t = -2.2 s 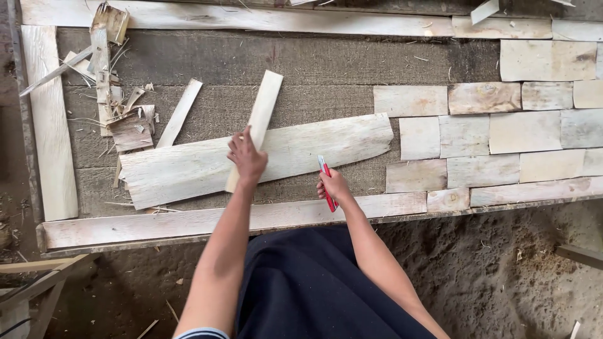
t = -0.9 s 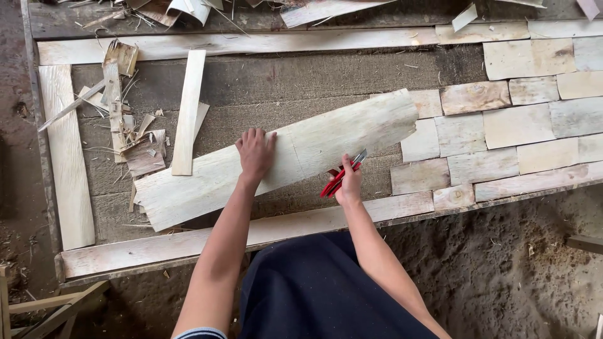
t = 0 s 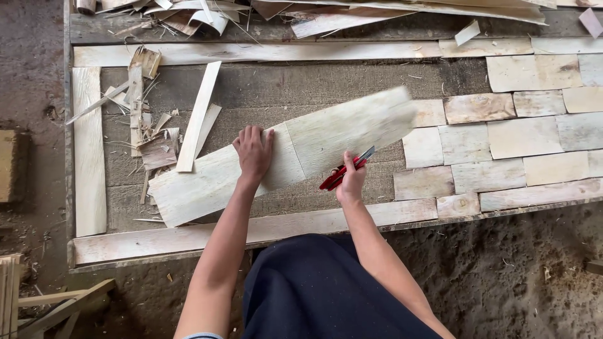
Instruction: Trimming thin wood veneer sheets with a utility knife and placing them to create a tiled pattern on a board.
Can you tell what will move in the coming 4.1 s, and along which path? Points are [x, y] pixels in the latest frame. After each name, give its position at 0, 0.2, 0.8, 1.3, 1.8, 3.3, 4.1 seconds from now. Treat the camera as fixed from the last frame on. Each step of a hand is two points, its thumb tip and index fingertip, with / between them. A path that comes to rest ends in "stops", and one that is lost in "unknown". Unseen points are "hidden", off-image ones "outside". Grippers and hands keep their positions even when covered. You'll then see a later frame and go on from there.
red utility knife: [346, 169] [349, 167] [333, 170] [343, 154] [335, 159] [325, 156] [319, 156]
long wide veneer sheet: [283, 155] [293, 148] [266, 165] [278, 155] [274, 154] [271, 154] [265, 161]
left hand: [273, 131]/[263, 133] [274, 131]/[263, 133] [288, 140]/[268, 135] [283, 162]/[291, 158] [269, 173]/[284, 170] [280, 176]/[274, 144] [258, 143]/[269, 133]
right hand: [347, 151]/[351, 158] [344, 152]/[350, 158] [330, 149]/[329, 155] [340, 121]/[337, 128] [326, 143]/[333, 143] [311, 152]/[317, 156] [315, 163]/[316, 151]

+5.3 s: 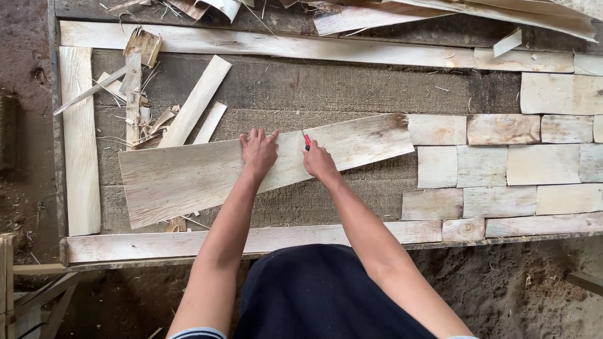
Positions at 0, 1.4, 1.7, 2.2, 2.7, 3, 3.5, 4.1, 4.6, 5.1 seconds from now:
red utility knife: [307, 142] [310, 143] [308, 142] [308, 142] [306, 142] [306, 147] [310, 162] [314, 176] [314, 176] [314, 184]
left hand: [276, 147]/[276, 133] [275, 147]/[275, 134] [275, 147]/[275, 134] [276, 147]/[275, 134] [275, 148]/[274, 134] [274, 148]/[273, 134] [272, 148]/[271, 135] [273, 152]/[271, 137] [300, 180]/[301, 151] [299, 180]/[300, 149]
right hand: [302, 152]/[309, 152] [305, 149]/[312, 152] [303, 149]/[310, 153] [302, 150]/[308, 152] [302, 149]/[308, 152] [302, 155]/[309, 157] [305, 173]/[311, 175] [311, 187]/[316, 187] [308, 187]/[315, 188] [308, 195]/[313, 194]

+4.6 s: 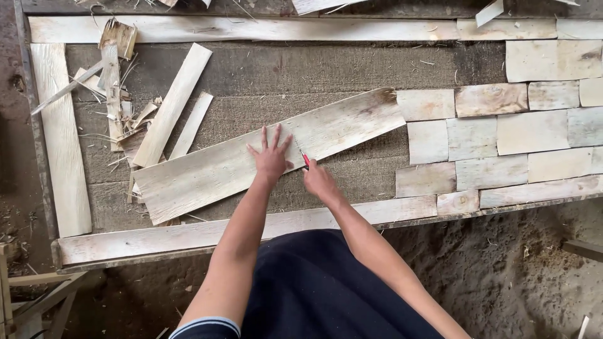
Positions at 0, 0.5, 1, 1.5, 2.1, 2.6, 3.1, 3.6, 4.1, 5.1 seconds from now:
red utility knife: [306, 161] [307, 169] [312, 175] [312, 179] [339, 189] [354, 178] [340, 170] [356, 158] [348, 147] [276, 131]
long wide veneer sheet: [269, 155] [268, 156] [269, 155] [270, 153] [269, 158] [275, 168] [269, 169] [263, 169] [256, 157] [256, 163]
left hand: [293, 167]/[292, 137] [293, 167]/[291, 135] [292, 167]/[292, 135] [294, 166]/[293, 134] [285, 138]/[282, 130] [294, 142]/[299, 139] [293, 136]/[294, 135] [282, 129]/[282, 129] [279, 118]/[280, 123] [272, 156]/[259, 132]
right hand: [301, 172]/[309, 173] [302, 180]/[307, 179] [310, 184]/[314, 184] [308, 189]/[314, 188] [329, 192]/[330, 195] [349, 157]/[344, 166] [335, 156]/[332, 157] [342, 148]/[350, 152] [337, 137]/[340, 144] [272, 142]/[280, 142]

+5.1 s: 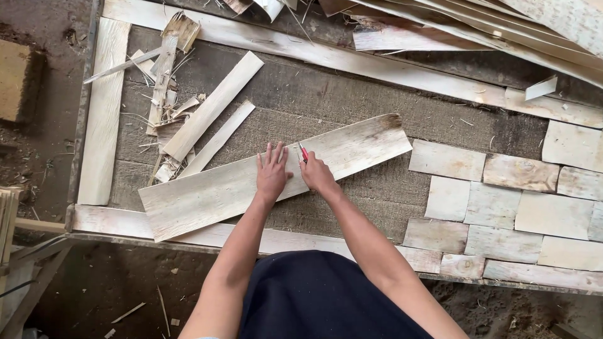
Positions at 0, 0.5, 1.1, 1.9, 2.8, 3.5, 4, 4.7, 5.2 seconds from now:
red utility knife: [304, 154] [301, 155] [298, 154] [339, 202] [373, 220] [417, 229] [429, 218] [416, 215] [422, 212]
long wide veneer sheet: [275, 176] [275, 176] [274, 176] [219, 195] [223, 193] stops
short veneer piece with brown corner: hidden hidden hidden [358, 149] [364, 164] [378, 196] [384, 198] [389, 197] [385, 183]
left hand: [293, 176]/[287, 150] [293, 176]/[287, 149] [290, 172]/[287, 147] [314, 159]/[306, 137] [325, 206]/[320, 197] [365, 186]/[366, 193] [379, 186]/[381, 185] [396, 194]/[389, 189] [378, 182]/[372, 188]
right hand: [298, 165]/[305, 165] [295, 165]/[302, 165] [290, 167]/[297, 164] [333, 205]/[334, 210] [364, 211]/[370, 219] [405, 222]/[405, 220] [415, 214]/[420, 208] [401, 212]/[405, 208] [402, 196]/[394, 196]

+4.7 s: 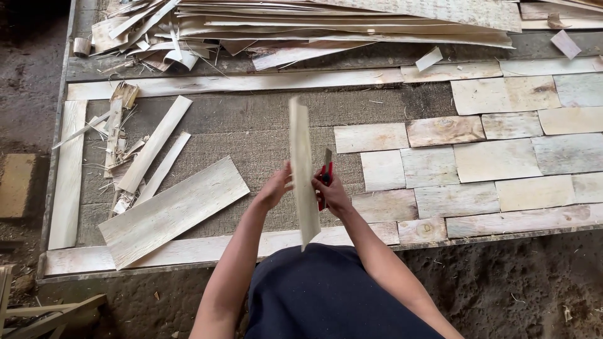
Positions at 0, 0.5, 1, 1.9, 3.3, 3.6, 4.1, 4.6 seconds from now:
red utility knife: [325, 178] [331, 175] [336, 172] [335, 174] [327, 172] [327, 172] [322, 169] [328, 173]
short veneer piece with brown corner: [303, 172] [308, 167] [298, 171] [270, 150] [289, 168] [292, 174] [290, 169] [293, 168]
left hand: [289, 159]/[299, 164] [288, 161]/[289, 169] [281, 170]/[273, 167] [278, 164]/[268, 159] [274, 155]/[271, 152] [273, 163]/[274, 160] [269, 160]/[272, 158] [273, 173]/[270, 164]
right hand: [310, 179]/[314, 175] [323, 173]/[320, 176] [319, 172]/[324, 167] [324, 168]/[328, 170] [313, 171]/[316, 169] [314, 173]/[317, 170] [309, 169]/[314, 169] [314, 174]/[319, 171]

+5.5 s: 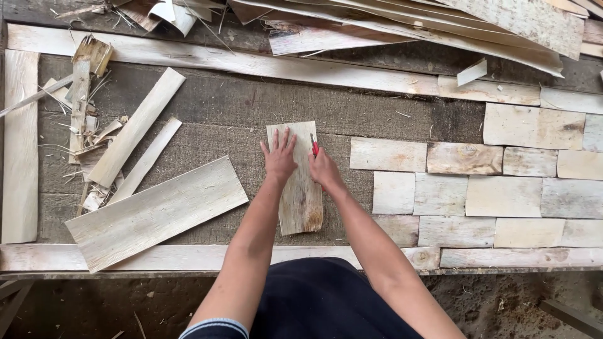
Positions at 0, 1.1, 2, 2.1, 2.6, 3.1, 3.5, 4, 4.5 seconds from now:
red utility knife: [315, 148] [304, 129] [304, 130] [304, 130] [303, 132] [303, 133] [303, 135] [305, 145] [308, 157]
right hand: [310, 155]/[317, 158] [296, 139]/[304, 143] [296, 142]/[304, 144] [296, 141]/[303, 143] [293, 143]/[301, 147] [293, 143]/[300, 145] [293, 147]/[301, 148] [293, 156]/[301, 158] [295, 167]/[304, 170]

